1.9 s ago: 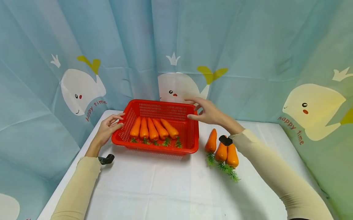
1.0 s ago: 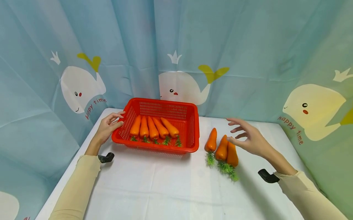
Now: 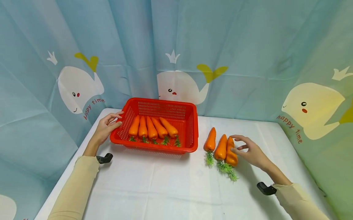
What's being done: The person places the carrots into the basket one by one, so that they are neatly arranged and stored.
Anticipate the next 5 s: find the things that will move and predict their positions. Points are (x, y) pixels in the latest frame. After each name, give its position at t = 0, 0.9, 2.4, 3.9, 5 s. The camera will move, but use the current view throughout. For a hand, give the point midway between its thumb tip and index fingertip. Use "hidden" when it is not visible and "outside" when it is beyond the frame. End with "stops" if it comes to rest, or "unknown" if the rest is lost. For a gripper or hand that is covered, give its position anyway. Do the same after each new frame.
orange toy carrot with green leaves: (231, 154) (231, 154) (228, 133) (144, 119) (136, 126)
right hand: (238, 143) (236, 149) (233, 129) (147, 116) (145, 118)

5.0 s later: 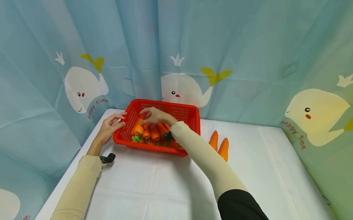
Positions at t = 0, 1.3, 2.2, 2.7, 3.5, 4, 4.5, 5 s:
orange toy carrot with green leaves: (224, 151) (224, 151) (224, 151) (223, 153) (224, 153) (224, 153) (228, 151) (231, 143)
right hand: (148, 119) (212, 118) (233, 138) (230, 147) (228, 147) (230, 147) (234, 147) (237, 140)

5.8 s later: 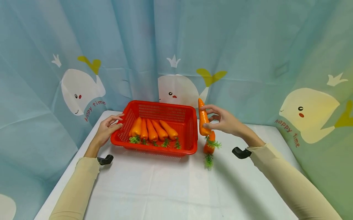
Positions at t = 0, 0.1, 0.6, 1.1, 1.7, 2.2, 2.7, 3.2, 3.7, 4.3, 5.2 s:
orange toy carrot with green leaves: (204, 120) (198, 118) (173, 114) (158, 120) (151, 124) (150, 127) stops
right hand: (209, 118) (203, 117) (177, 111) (161, 117) (153, 122) (151, 123) (151, 125) (151, 124) (162, 116) (189, 112) (223, 122)

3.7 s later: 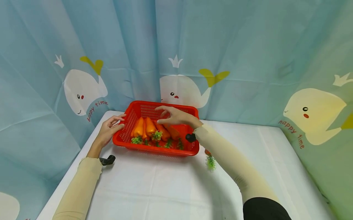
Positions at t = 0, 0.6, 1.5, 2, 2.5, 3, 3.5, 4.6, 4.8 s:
orange toy carrot with green leaves: (208, 152) (208, 152) (208, 152) (208, 152) (212, 142) (213, 142) (213, 143) (229, 134) (231, 132)
right hand: (163, 117) (191, 113) (225, 122) (222, 129) (217, 138) (216, 139) (216, 139) (233, 127) (236, 126)

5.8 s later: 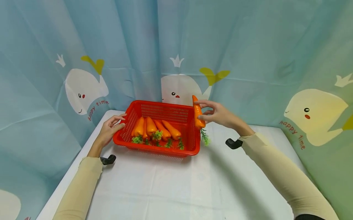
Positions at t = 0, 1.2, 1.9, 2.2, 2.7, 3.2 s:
orange toy carrot with green leaves: (199, 115) (165, 126) (162, 126) stops
right hand: (203, 111) (166, 121) (163, 123) (162, 124) (162, 123) (168, 115)

